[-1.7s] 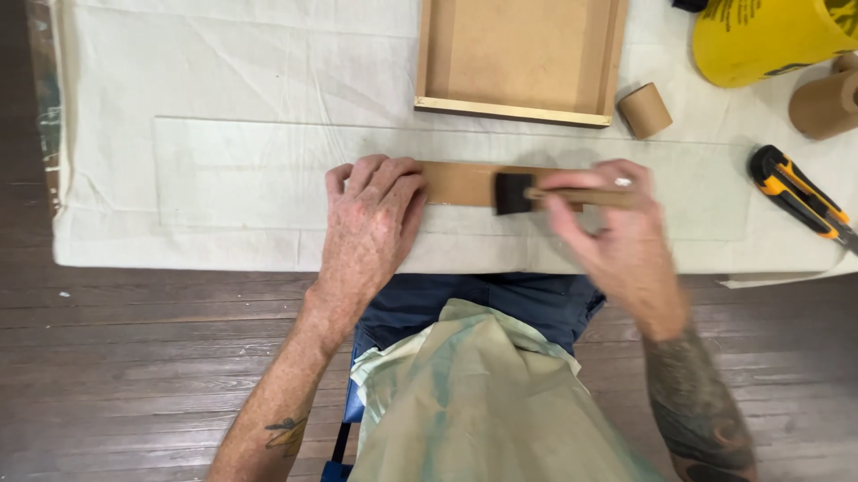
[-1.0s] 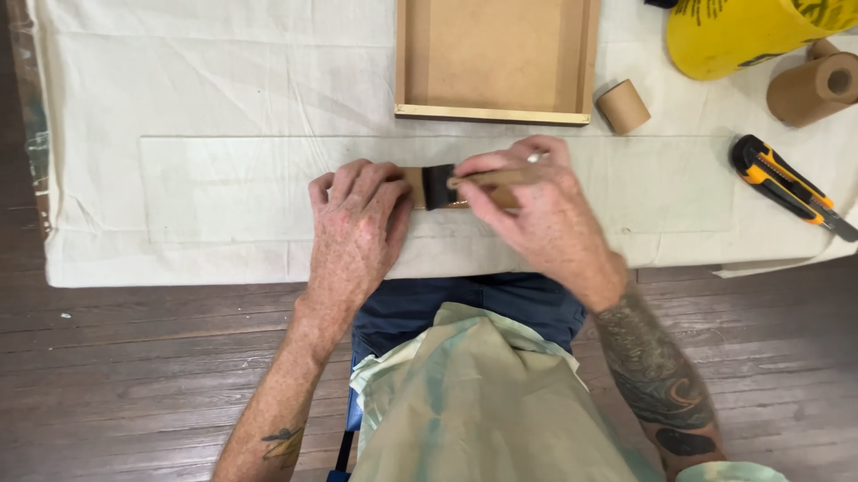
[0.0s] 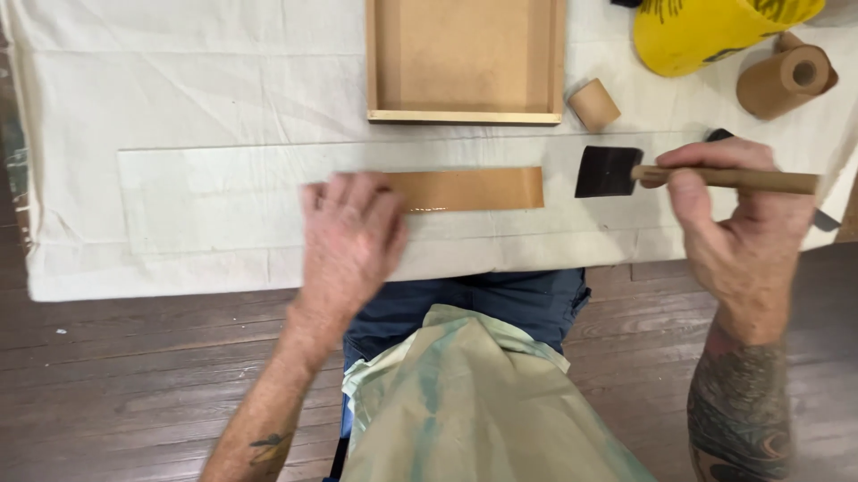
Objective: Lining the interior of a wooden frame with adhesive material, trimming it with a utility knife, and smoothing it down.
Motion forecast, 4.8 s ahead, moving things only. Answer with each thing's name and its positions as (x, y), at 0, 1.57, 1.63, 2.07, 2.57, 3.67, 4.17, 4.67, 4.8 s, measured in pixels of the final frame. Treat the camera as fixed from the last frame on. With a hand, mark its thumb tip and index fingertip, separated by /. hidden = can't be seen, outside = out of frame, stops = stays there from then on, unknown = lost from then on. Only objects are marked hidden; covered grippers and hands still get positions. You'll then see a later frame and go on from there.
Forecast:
foam brush with wooden handle: (690, 177) (335, 155) (370, 156) (340, 162) outside outside stops
brown paper tape strip: (445, 189) (452, 189) (450, 188) (450, 194) (460, 203) (475, 195) (487, 208) (456, 168) (455, 161)
left hand: (403, 218)/(400, 201) (537, 254)/(486, 196) (536, 254)/(487, 197) (529, 252)/(489, 191) (468, 220)/(508, 193) (473, 223)/(474, 165) (469, 233)/(455, 164) (456, 247)/(397, 143) (439, 225)/(391, 151)
right hand: (670, 162)/(672, 154) (354, 161)/(353, 152) (381, 175)/(385, 160) (345, 179)/(333, 159) outside (588, 216)/(562, 148) (541, 217)/(552, 207) (500, 154)/(523, 164) (505, 148)/(528, 155)

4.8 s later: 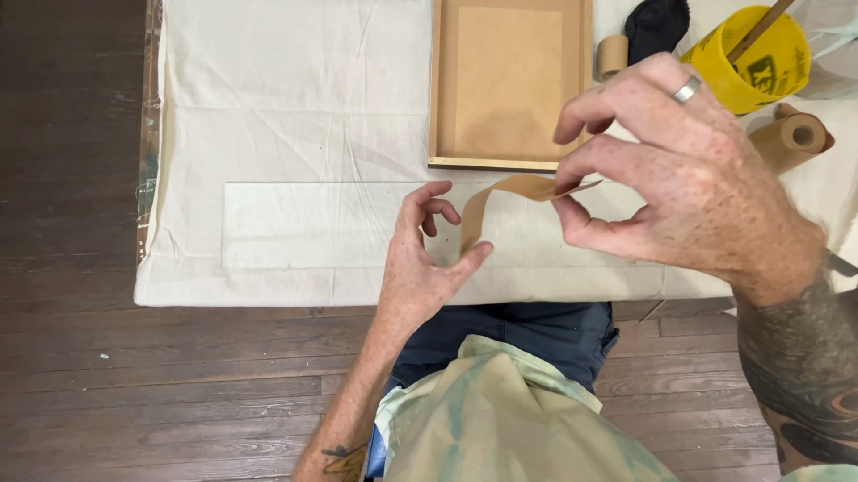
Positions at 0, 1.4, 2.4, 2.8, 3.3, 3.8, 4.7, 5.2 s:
brown paper tape strip: (512, 185) (526, 150) (522, 154) stops
left hand: (486, 248)/(449, 187) (457, 148)/(453, 108) (456, 154)/(458, 114) (458, 154)/(460, 117) (456, 154)/(458, 116) stops
right hand: (550, 176)/(568, 180) (591, 150)/(608, 154) (588, 155)/(603, 151) (588, 159)/(601, 152) stops

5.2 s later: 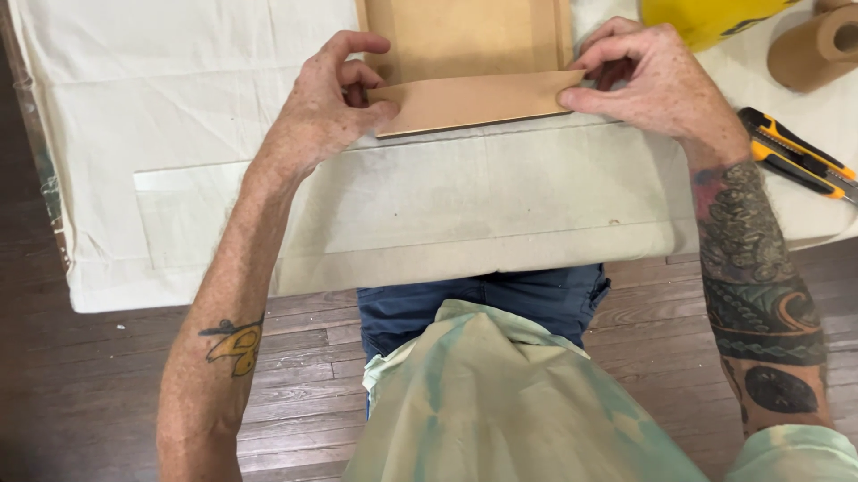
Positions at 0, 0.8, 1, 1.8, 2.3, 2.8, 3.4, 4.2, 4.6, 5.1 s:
brown paper tape strip: (475, 102) (475, 103) (474, 103) (474, 100) (473, 99) (473, 100) (481, 102) (481, 101) (482, 103) (457, 103)
left hand: (384, 113)/(388, 56) (385, 121)/(388, 58) (385, 122)/(389, 58) (392, 114)/(391, 54) (392, 112)/(391, 54) (391, 112)/(390, 53) (390, 121)/(392, 53) (386, 125)/(389, 56) (384, 149)/(359, 126) (350, 130)/(346, 127)
right hand: (561, 100)/(573, 83) (563, 102)/(574, 84) (562, 101)/(573, 82) (558, 104)/(578, 46) (557, 106)/(577, 51) (569, 101)/(592, 53) (575, 103)/(601, 54) (578, 104)/(603, 51) (577, 106)/(600, 61) (549, 108)/(588, 73)

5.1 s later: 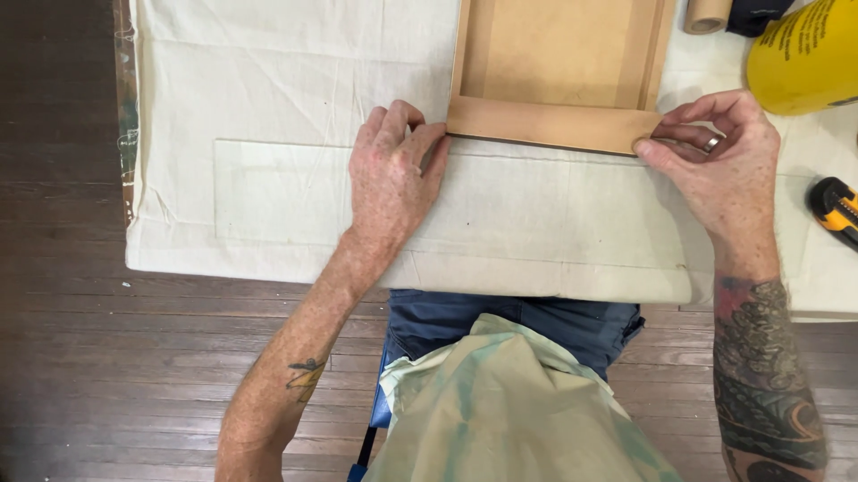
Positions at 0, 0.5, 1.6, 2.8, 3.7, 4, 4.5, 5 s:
left hand: (442, 134)/(440, 131) (450, 133)/(441, 141) (431, 130)/(447, 139) (448, 143)/(453, 135) (455, 147)/(461, 131) (460, 154)/(462, 131) (483, 156)/(470, 109) (471, 118)/(458, 91)
right hand: (639, 145)/(687, 119) (639, 144)/(688, 121) (644, 147)/(693, 122) (647, 144)/(688, 135) (575, 204)/(587, 143) (623, 203)/(649, 147) (620, 194)/(642, 136) (663, 148)/(679, 92)

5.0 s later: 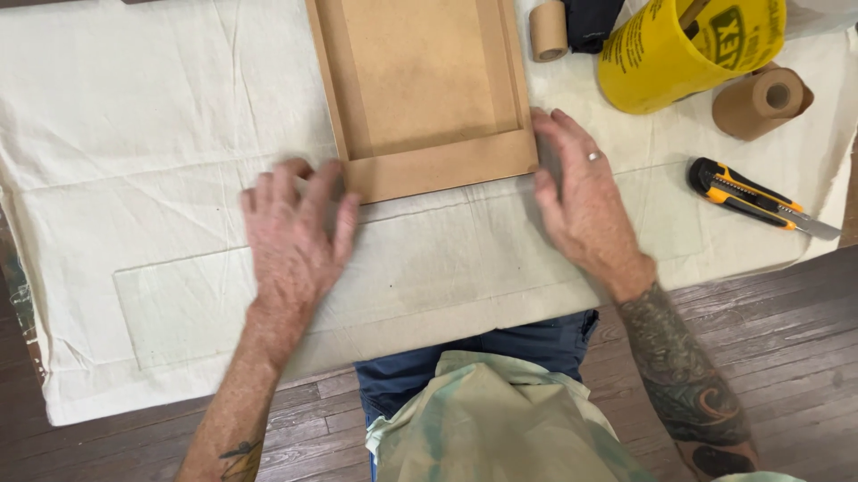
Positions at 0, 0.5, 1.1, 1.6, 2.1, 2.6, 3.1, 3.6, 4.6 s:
left hand: (357, 194)/(338, 169) (350, 90)/(313, 64) (330, 100)/(317, 58) (328, 111)/(296, 80) (334, 119)/(303, 68) (377, 246)/(363, 197) (357, 239)/(349, 188) (341, 83)/(295, 59) (342, 106)/(303, 54)
right hand: (542, 175)/(538, 124) (510, 49)/(505, 24) (517, 47)/(504, 28) (529, 61)/(524, 37) (516, 68)/(507, 37) (369, 253)/(351, 195) (461, 249)/(453, 185) (536, 77)/(540, 32) (525, 63)/(518, 20)

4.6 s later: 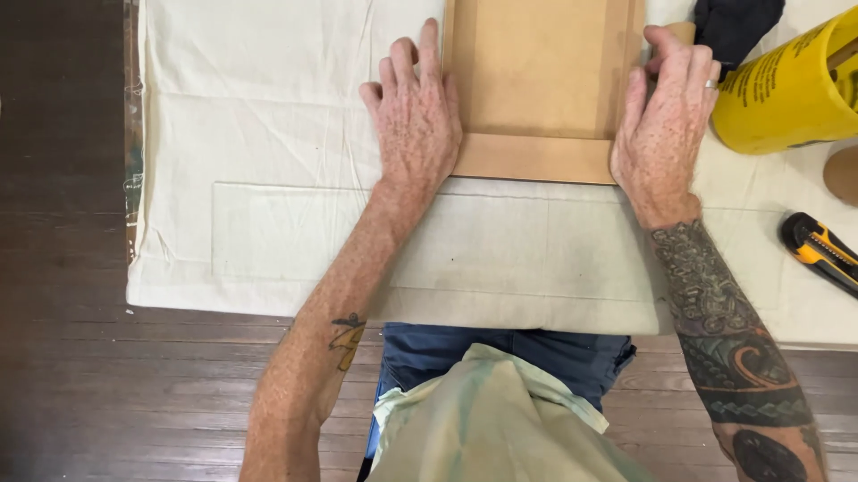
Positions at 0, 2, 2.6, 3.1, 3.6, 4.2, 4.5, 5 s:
yellow and black utility knife: (824, 254) hidden (471, 220) (448, 205) (453, 201) (454, 202) (453, 199) (447, 194)
left hand: (447, 83)/(429, 26) (434, 192)/(424, 176) (453, 177)/(445, 135) (450, 166)/(448, 139) (448, 166)/(449, 140) (448, 168)/(451, 139) (439, 162)/(450, 139) (437, 159)/(449, 140)

